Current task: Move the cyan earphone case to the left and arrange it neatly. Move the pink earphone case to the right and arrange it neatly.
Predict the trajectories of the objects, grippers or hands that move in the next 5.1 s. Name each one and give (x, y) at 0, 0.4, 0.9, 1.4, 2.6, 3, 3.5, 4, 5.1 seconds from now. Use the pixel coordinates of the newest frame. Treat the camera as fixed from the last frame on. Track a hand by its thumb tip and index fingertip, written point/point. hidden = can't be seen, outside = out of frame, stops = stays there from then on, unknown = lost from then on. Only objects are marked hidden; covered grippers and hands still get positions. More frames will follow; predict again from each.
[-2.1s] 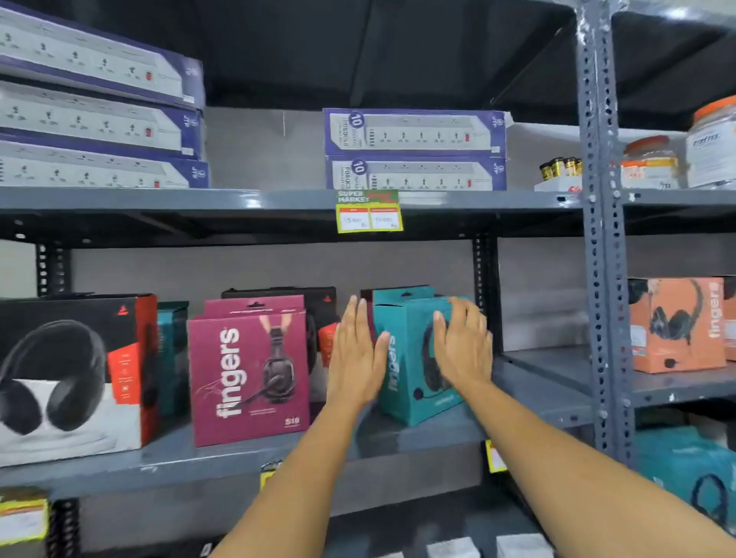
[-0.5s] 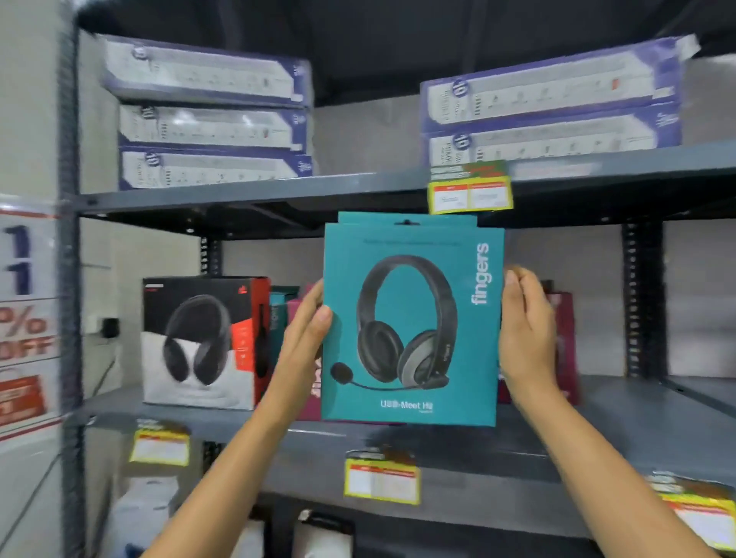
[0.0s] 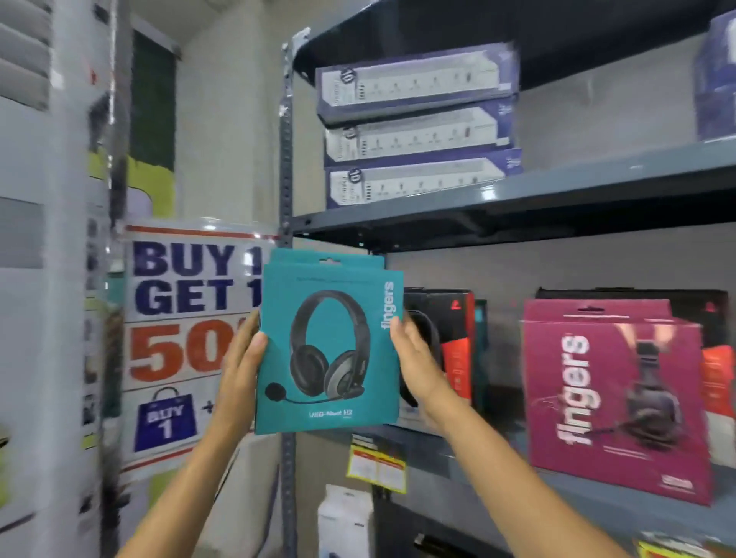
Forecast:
cyan Fingers headset box: (330, 345) (279, 359) (353, 360) stops
pink Fingers S10 headset box: (615, 403) (615, 403) (615, 403) (615, 403) (617, 398) (639, 384) (658, 376) outside outside
left hand: (265, 336)/(276, 315) (226, 355)/(221, 331) (309, 354)/(312, 337) (310, 352)/(321, 347) (536, 360)/(546, 346) (551, 339)/(563, 335) (566, 331)/(577, 327) outside (623, 377)/(620, 350)
right hand: (391, 319)/(377, 311) (342, 341)/(310, 348) (404, 343)/(383, 351) (400, 342)/(386, 354) (730, 382)/(721, 372) outside/(733, 341) outside outside outside

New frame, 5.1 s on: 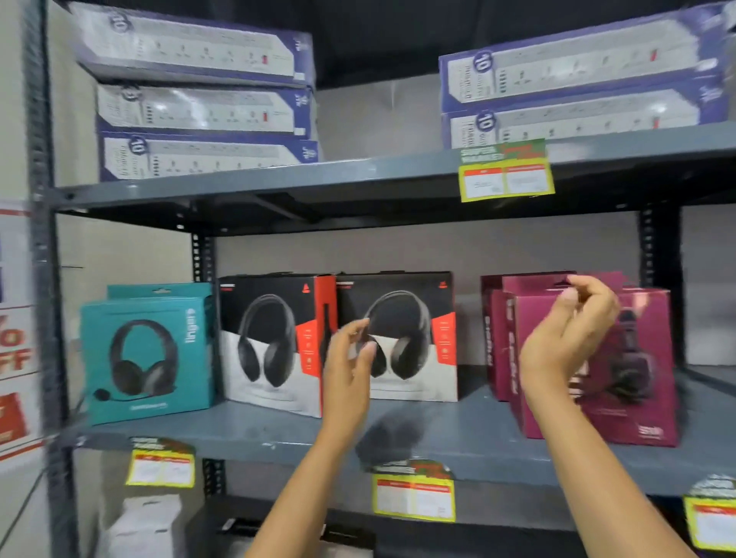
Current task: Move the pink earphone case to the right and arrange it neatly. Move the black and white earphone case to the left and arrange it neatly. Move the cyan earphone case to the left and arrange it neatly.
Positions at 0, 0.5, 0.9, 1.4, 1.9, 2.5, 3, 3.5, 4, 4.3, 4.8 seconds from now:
cyan Fingers headset box: (147, 356) (147, 356) (147, 356) (147, 356) (147, 356) (147, 356) (147, 356) (147, 356) (146, 356) (153, 348) (174, 351)
black and white Rockerz headphone box: (276, 343) (276, 343) (271, 344) (295, 336) (318, 340) (389, 350) stops
left hand: (369, 344)/(369, 323) (218, 351)/(202, 338) (222, 345)/(217, 348) (213, 345)/(232, 340) (215, 357)/(243, 342) (302, 358)/(319, 359) (285, 354)/(301, 344) (89, 344)/(69, 325) (65, 351)/(103, 348) (70, 341)/(116, 342) (89, 321)/(145, 336)
right hand: (575, 295)/(568, 284) (339, 344)/(345, 334) (316, 359)/(316, 355) (359, 345)/(349, 332) (394, 346)/(380, 332) (467, 352)/(454, 352) (449, 360)/(463, 348) (241, 330)/(236, 326) (209, 334)/(209, 337) (205, 324)/(216, 325) (228, 313)/(224, 323)

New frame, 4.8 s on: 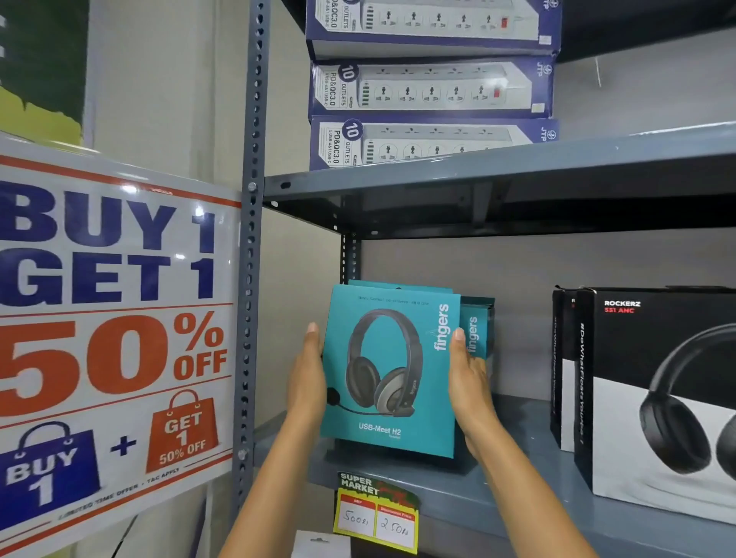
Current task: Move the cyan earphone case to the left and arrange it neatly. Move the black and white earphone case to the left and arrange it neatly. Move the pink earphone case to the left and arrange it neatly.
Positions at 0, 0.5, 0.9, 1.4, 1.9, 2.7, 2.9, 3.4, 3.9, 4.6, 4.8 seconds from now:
cyan Fingers headset box: (390, 369) (416, 383) (424, 373) (415, 382) (419, 386) (415, 380) stops
black and white Rockerz headphone box: (661, 400) (661, 400) (661, 400) (661, 400) (661, 400) (661, 400) (695, 399) (652, 402) (655, 401) (620, 396) (620, 396)
second cyan Fingers headset box: (477, 330) (489, 335) hidden hidden hidden (496, 361) stops
left hand: (312, 326)/(353, 347) (337, 334)/(370, 354) (382, 342)/(389, 361) (369, 360)/(385, 385) (370, 366)/(390, 392) (565, 383)/(569, 392) (570, 374)/(618, 402) (541, 384)/(581, 412) (545, 385)/(586, 415) outside outside
right hand: (458, 329)/(433, 339) (504, 355)/(498, 357) (480, 349)/(447, 372) (478, 360)/(446, 382) (485, 367)/(446, 388) outside outside outside/(726, 428) outside outside outside

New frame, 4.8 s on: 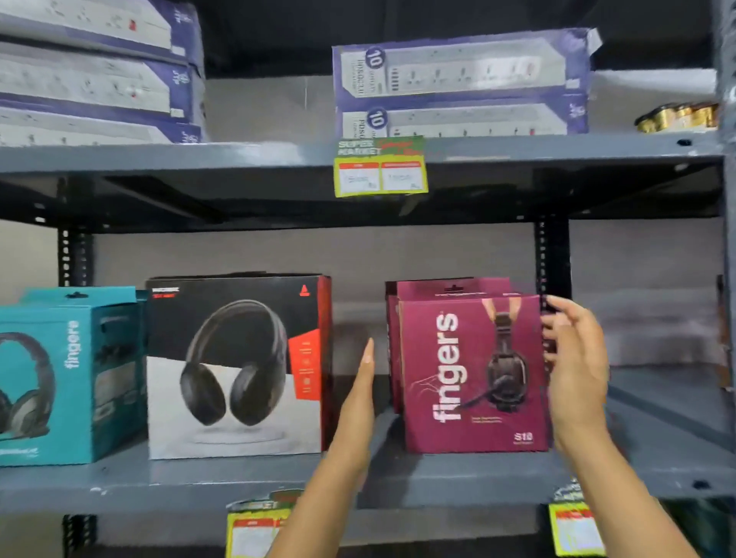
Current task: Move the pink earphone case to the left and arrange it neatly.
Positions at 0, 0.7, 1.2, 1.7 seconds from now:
pink Fingers S10 headset box: (474, 372) (437, 366) (443, 370) (446, 369)
left hand: (379, 350)/(378, 339) (371, 367)/(398, 377) (377, 369)/(411, 378) (369, 365)/(393, 373)
right hand: (559, 315)/(545, 297) (481, 345)/(461, 364) (488, 353)/(467, 371) (526, 374)/(508, 386)

